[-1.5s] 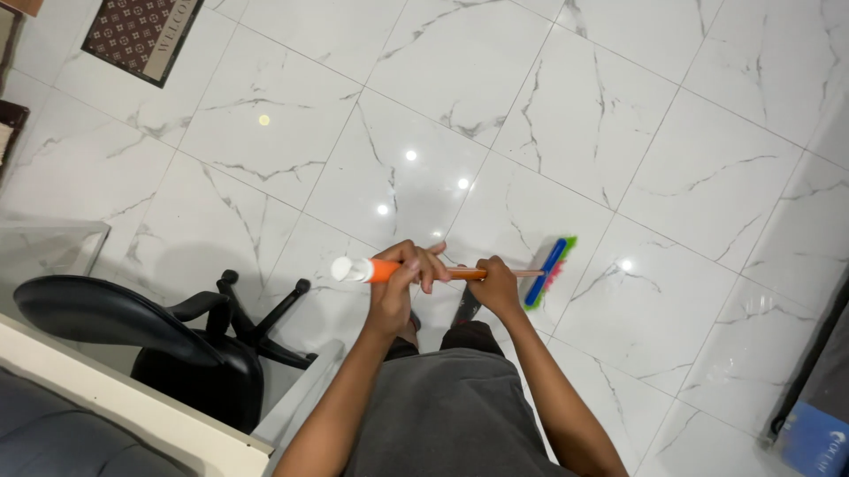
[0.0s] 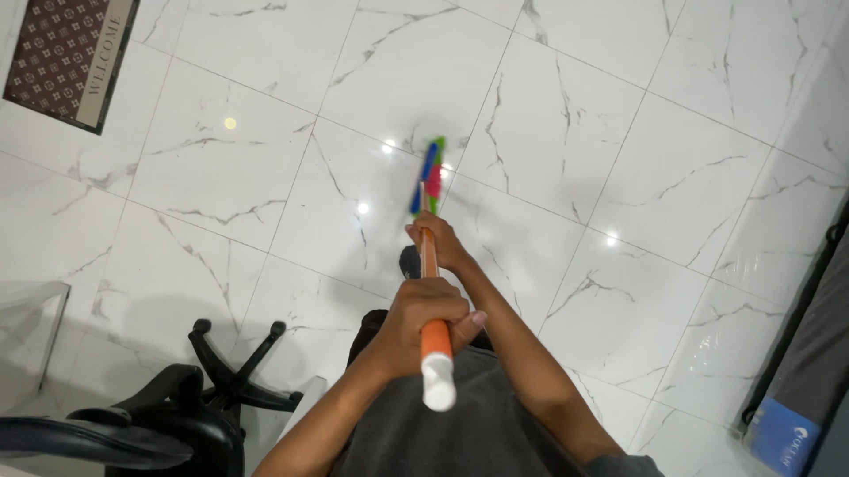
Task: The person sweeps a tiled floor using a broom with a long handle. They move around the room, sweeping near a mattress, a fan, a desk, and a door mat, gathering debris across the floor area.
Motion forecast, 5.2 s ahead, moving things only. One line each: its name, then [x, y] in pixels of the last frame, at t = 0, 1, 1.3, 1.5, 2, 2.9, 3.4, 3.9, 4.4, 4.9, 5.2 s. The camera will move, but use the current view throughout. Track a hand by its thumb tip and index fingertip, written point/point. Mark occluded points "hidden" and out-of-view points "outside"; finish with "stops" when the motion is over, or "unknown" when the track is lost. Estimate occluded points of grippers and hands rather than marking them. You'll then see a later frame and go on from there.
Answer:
broom with orange handle and blue-green head: [428, 254] [589, 142] [597, 71] [623, 86] [608, 45] outside outside outside outside outside outside
left hand: [483, 316]/[442, 335] [723, 131]/[681, 153] [800, 26]/[752, 73] [751, 7]/[695, 77] outside/[681, 2] outside outside outside outside outside outside
right hand: [408, 229]/[421, 238] [535, 148]/[541, 153] [512, 92]/[527, 104] [563, 114]/[573, 128] [559, 79]/[569, 81] outside outside outside outside outside outside

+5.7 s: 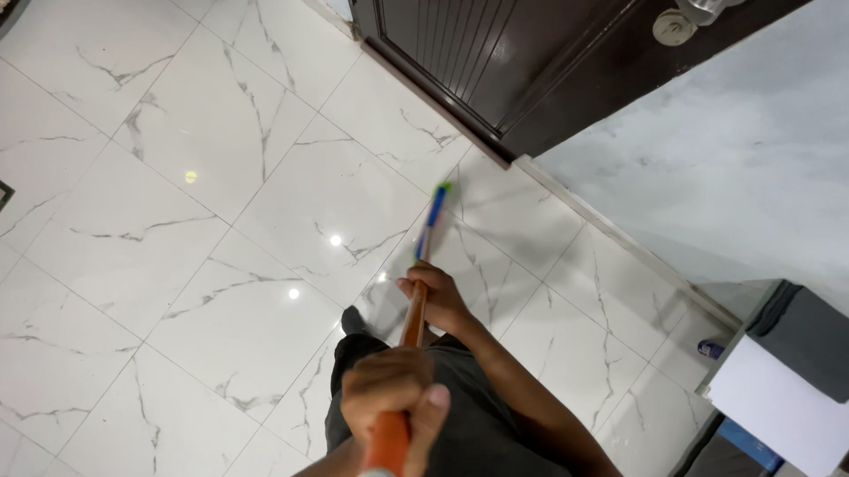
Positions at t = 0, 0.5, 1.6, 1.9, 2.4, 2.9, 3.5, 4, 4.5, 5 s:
broom with orange handle and blue-green head: [417, 311] [435, 278] [246, 204] [122, 226] [196, 164] [50, 88] [156, 46] [160, 35] [64, 87] [189, 173]
left hand: [444, 383]/[411, 410] [408, 288]/[407, 318] [161, 203]/[154, 236] [47, 221]/[18, 260] [88, 175]/[99, 209] outside outside/[63, 22] outside/[67, 25] outside [74, 176]/[68, 218]
right hand: [396, 283]/[412, 289] [440, 262]/[450, 264] [284, 199]/[299, 197] [166, 238]/[186, 231] [242, 160]/[258, 160] [121, 131]/[147, 124] [201, 76]/[221, 75] [212, 62]/[226, 59] [122, 128]/[138, 115] [245, 174]/[261, 169]

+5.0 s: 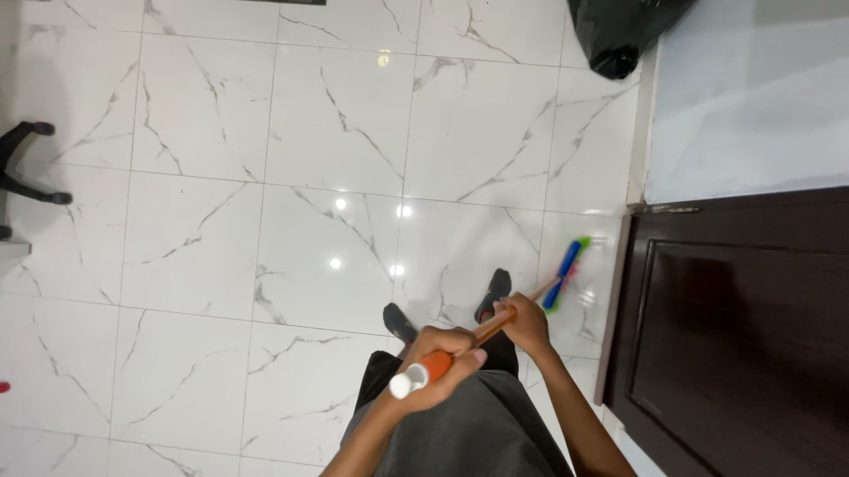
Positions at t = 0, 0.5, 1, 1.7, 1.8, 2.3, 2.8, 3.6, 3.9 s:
broom with orange handle and blue-green head: [494, 325] [389, 331] [344, 344] [454, 255] [486, 264] [541, 229] [530, 201] [454, 84] [515, 74]
left hand: [480, 353]/[441, 368] [390, 412]/[371, 419] [293, 447]/[235, 447] [524, 336]/[471, 344] [571, 342]/[503, 356] [610, 249]/[589, 270] [587, 226]/[548, 259] [465, 13]/[438, 54] [506, 16]/[475, 47]
right hand: [495, 303]/[507, 313] [394, 306]/[399, 303] [363, 302]/[378, 315] [420, 234]/[440, 244] [449, 241]/[471, 251] [502, 223]/[513, 221] [499, 195]/[518, 201] [446, 116]/[465, 122] [519, 101]/[530, 105]

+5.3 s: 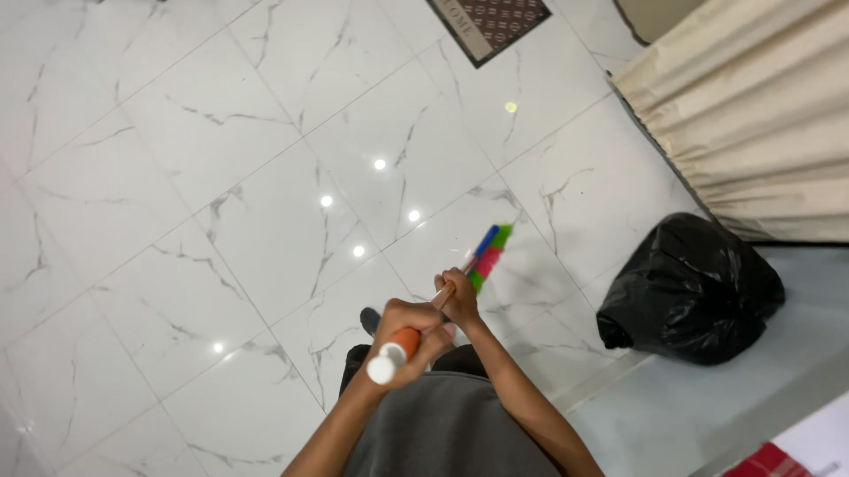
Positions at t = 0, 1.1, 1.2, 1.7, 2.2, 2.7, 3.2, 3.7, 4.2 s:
broom with orange handle and blue-green head: [443, 297] [211, 387] [221, 391] [298, 298] [264, 255] [165, 365] [89, 340] [85, 419] [60, 353]
left hand: [447, 325]/[423, 345] [244, 366]/[247, 381] [255, 371]/[253, 383] [332, 277]/[333, 280] [308, 230]/[308, 251] [209, 338]/[210, 352] [177, 288]/[173, 308] [135, 393]/[140, 409] [144, 299]/[141, 319]
right hand: [436, 280]/[447, 289] [151, 386]/[160, 378] [171, 380]/[190, 383] [245, 299]/[284, 313] [194, 254]/[249, 263] [87, 377]/[122, 381] outside outside/[37, 421] outside

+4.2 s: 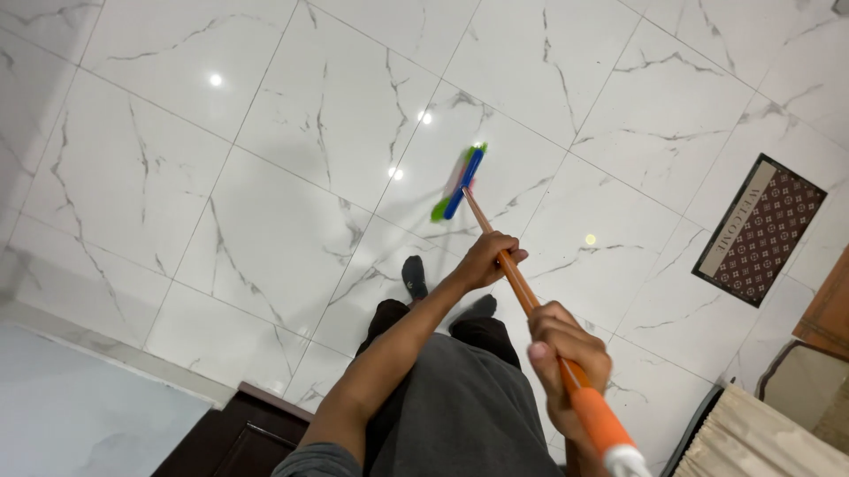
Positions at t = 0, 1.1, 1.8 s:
broom with orange handle and blue-green head: [516, 281] [711, 243] [616, 81]
left hand: [527, 256]/[502, 259] [680, 238]/[655, 239] [589, 91]/[571, 101]
right hand: [528, 334]/[546, 365] [832, 286]/[807, 323] [708, 45]/[698, 89]

